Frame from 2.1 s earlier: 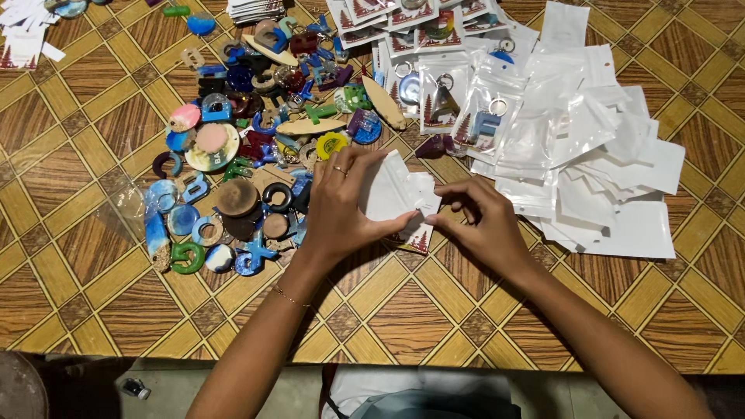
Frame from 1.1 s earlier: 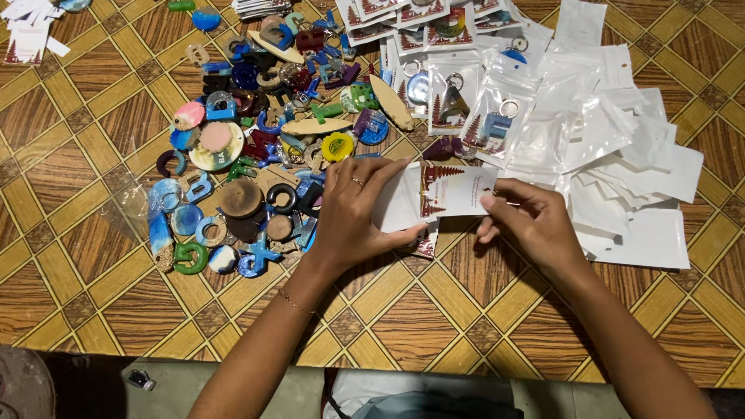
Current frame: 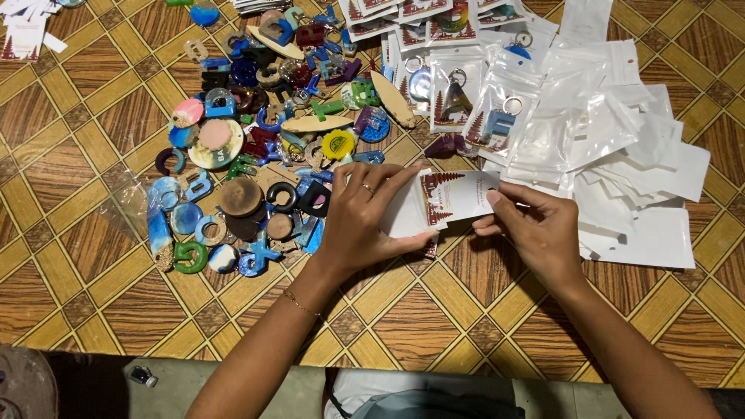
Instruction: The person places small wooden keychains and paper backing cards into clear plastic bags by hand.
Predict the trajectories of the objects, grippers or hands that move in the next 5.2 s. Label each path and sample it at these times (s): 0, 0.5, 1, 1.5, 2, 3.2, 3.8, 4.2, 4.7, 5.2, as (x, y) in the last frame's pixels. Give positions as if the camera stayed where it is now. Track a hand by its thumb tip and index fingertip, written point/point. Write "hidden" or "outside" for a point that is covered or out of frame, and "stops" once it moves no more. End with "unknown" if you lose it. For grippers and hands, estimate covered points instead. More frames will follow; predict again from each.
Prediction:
clear and white zip bag: (405, 211) (407, 212) (412, 215) (411, 216) (414, 226) (451, 263) (496, 271) (499, 258) stops
white backing card with red temple print: (460, 196) (462, 197) (465, 205) (462, 209) (459, 221) (457, 261) (498, 282) (496, 269) stops
pile of empty white zip bags: (609, 149) (609, 149) (609, 149) (609, 149) (609, 149) (609, 149) (665, 107) (675, 101) (654, 105) (654, 105)
bagged blue letter E keychain: (501, 116) (501, 116) (501, 116) (501, 116) (501, 116) (501, 116) (534, 97) (546, 92) (506, 74) (503, 96)
left hand: (432, 233)/(421, 162) (435, 235)/(421, 164) (437, 238)/(425, 170) (436, 240)/(425, 170) (439, 257)/(435, 186) (473, 293)/(472, 231) (498, 261)/(498, 208) (507, 243)/(501, 215) (442, 244)/(415, 185) (443, 229)/(416, 166)
right hand: (495, 198)/(488, 184) (474, 213)/(478, 194) (470, 221)/(478, 210) (471, 228)/(480, 223) (474, 238)/(477, 231) (449, 265)/(461, 230) (555, 168)/(543, 152) (574, 152)/(575, 138) (492, 126)/(498, 82) (608, 125)/(665, 96)

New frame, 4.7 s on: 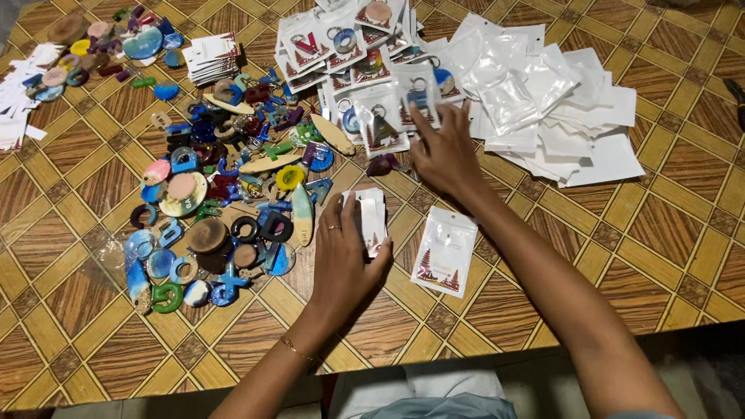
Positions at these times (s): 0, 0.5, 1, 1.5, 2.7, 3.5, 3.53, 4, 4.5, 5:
clear and white zip bag: hidden hidden (571, 102) (541, 77) (298, 200) (329, 223) (334, 225) (346, 241) (346, 246) (348, 247)
white backing card with red temple print: hidden hidden hidden hidden (359, 216) (415, 149) (417, 149) (396, 178) (391, 192) (390, 202)
bagged blue letter E keychain: (418, 98) (419, 116) stops
left hand: (386, 242)/(352, 195) (381, 227)/(348, 179) (361, 210)/(351, 180) (364, 214)/(364, 195) (255, 176)/(336, 164) (299, 189)/(371, 204) (304, 192)/(375, 207) (332, 211)/(387, 228) (340, 215)/(395, 234) (344, 215)/(398, 242)
right hand: (414, 140)/(411, 105) (508, 124)/(542, 95) (563, 106)/(562, 84) (558, 93)/(578, 79) (366, 234)/(367, 191) (439, 162)/(449, 138) (440, 164)/(449, 139) (427, 181)/(431, 156) (423, 186)/(421, 163) (421, 188)/(417, 173)

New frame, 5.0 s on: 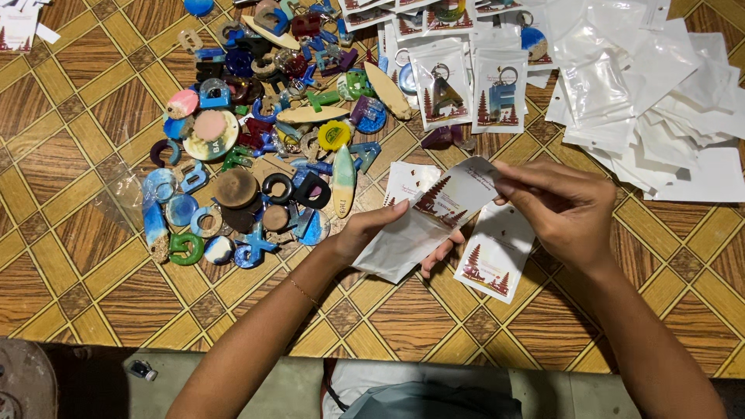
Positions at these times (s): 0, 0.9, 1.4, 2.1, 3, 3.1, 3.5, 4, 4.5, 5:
clear and white zip bag: (403, 240) (400, 258) (400, 253) (400, 255) (402, 249) (403, 250) (402, 253) (410, 272) (422, 282) (426, 274)
white backing card with red temple print: (460, 193) (469, 237) (464, 232) (458, 229) (454, 232) (454, 236) (445, 239) (444, 260) stops
left hand: (407, 203)/(461, 243) (423, 230)/(463, 274) (420, 217)/(462, 256) (419, 215)/(459, 254) (422, 207)/(466, 242) (426, 207)/(470, 245) (428, 219)/(467, 249) (435, 241)/(475, 260) (432, 253)/(458, 288) (439, 245)/(462, 290)
right hand: (501, 184)/(504, 166) (489, 231)/(471, 219) (484, 228)/(468, 209) (473, 228)/(465, 211) (474, 228)/(475, 221) (476, 233)/(475, 224) (455, 242)/(454, 217) (449, 271)/(435, 251) (454, 275)/(454, 270) (460, 271)/(451, 263)

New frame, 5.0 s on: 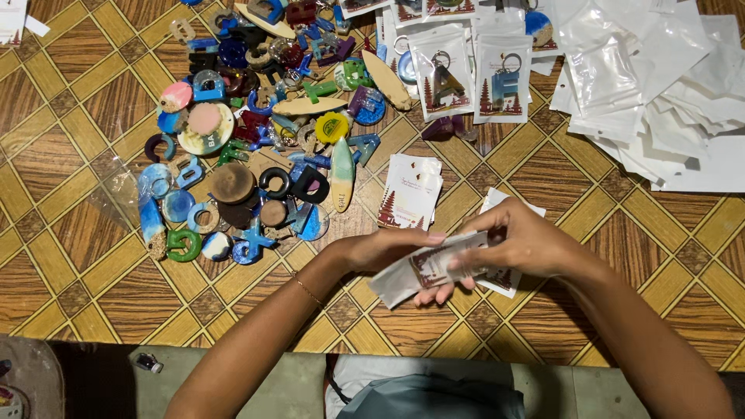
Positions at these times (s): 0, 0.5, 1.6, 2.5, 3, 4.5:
clear and white zip bag: (426, 269) (426, 270) (514, 214) (493, 240) stops
white backing card with red temple print: (446, 260) (422, 272) (501, 223) (494, 239) stops
clear and white zip bag: hidden hidden hidden (697, 92) (736, 64) (456, 203)
left hand: (439, 239)/(462, 284) (433, 236)/(440, 284) (445, 225)/(480, 302) (454, 229)/(491, 286) (441, 238)/(490, 273) (428, 200)/(446, 199)
right hand: (460, 265)/(452, 256) (452, 270)/(445, 252) (522, 180)/(515, 154) (657, 132)/(655, 120) outside (466, 204)/(468, 199)

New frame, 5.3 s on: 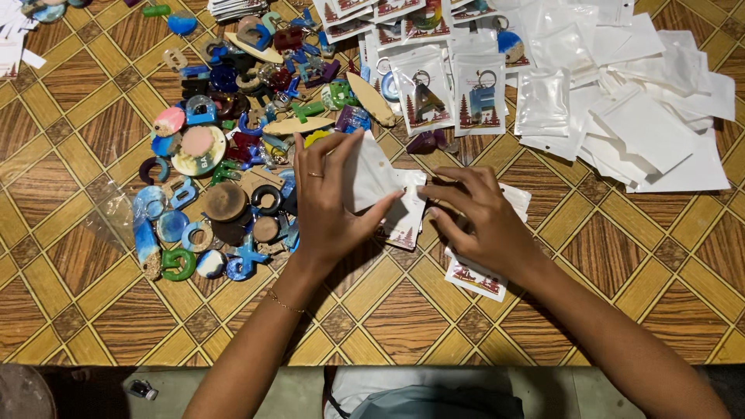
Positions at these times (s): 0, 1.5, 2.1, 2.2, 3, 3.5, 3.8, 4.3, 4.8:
clear and white zip bag: (368, 172) (379, 191) (383, 204) (383, 204) (394, 205) (400, 214) (412, 220) (436, 216) (453, 208)
white backing card with red temple print: (406, 206) (441, 180) (442, 193) (442, 193) (436, 201) (427, 216) (429, 223) (436, 218) (444, 209)
left hand: (398, 193)/(359, 131) (418, 211)/(389, 151) (425, 225)/(405, 163) (426, 227)/(405, 166) (428, 227)/(410, 167) (433, 239)/(418, 175) (441, 248)/(429, 187) (445, 275)/(414, 179) (408, 212)/(405, 206)
right hand: (435, 212)/(423, 192) (470, 200)/(465, 194) (475, 203)/(464, 192) (474, 202)/(465, 190) (460, 208)/(451, 195) (456, 222)/(458, 214) (456, 225)/(463, 223) (452, 226)/(461, 200) (461, 212)/(480, 209)

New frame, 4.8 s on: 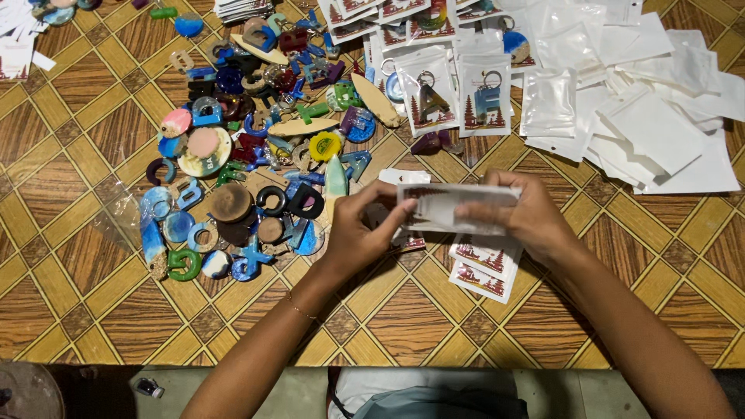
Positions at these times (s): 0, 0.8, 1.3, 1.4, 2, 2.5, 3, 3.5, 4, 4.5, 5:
clear and white zip bag: (458, 209) (511, 217) stops
white backing card with red temple print: (448, 209) (486, 225) (486, 234) stops
clear and white zip bag: (652, 129) (652, 129) (652, 135) (648, 127) (474, 153) (415, 177) (410, 188) (360, 173) (353, 171) (398, 210) (417, 245)
white backing card with red temple print: hidden (403, 213) (403, 213) (403, 213) (403, 213) (403, 213) (403, 213) (403, 213) (402, 204) (448, 178) (463, 191)
left hand: (412, 213)/(410, 206) (399, 196)/(412, 191) (405, 195)/(419, 194) (406, 196)/(420, 194) (404, 192)/(406, 165) (385, 209)/(401, 196) (430, 233)/(427, 185) (388, 185)/(343, 127) (384, 179)/(337, 126) (423, 248)/(403, 169) (442, 289)/(438, 200)
right hand: (466, 212)/(485, 210) (541, 184)/(524, 182) (625, 146)/(644, 107) (628, 134)/(635, 122) (502, 157)/(510, 159) (455, 195)/(454, 192) (445, 215)/(443, 205) (410, 244)/(401, 210) (421, 238)/(408, 227) (461, 207)/(474, 208) (442, 212)/(457, 153)

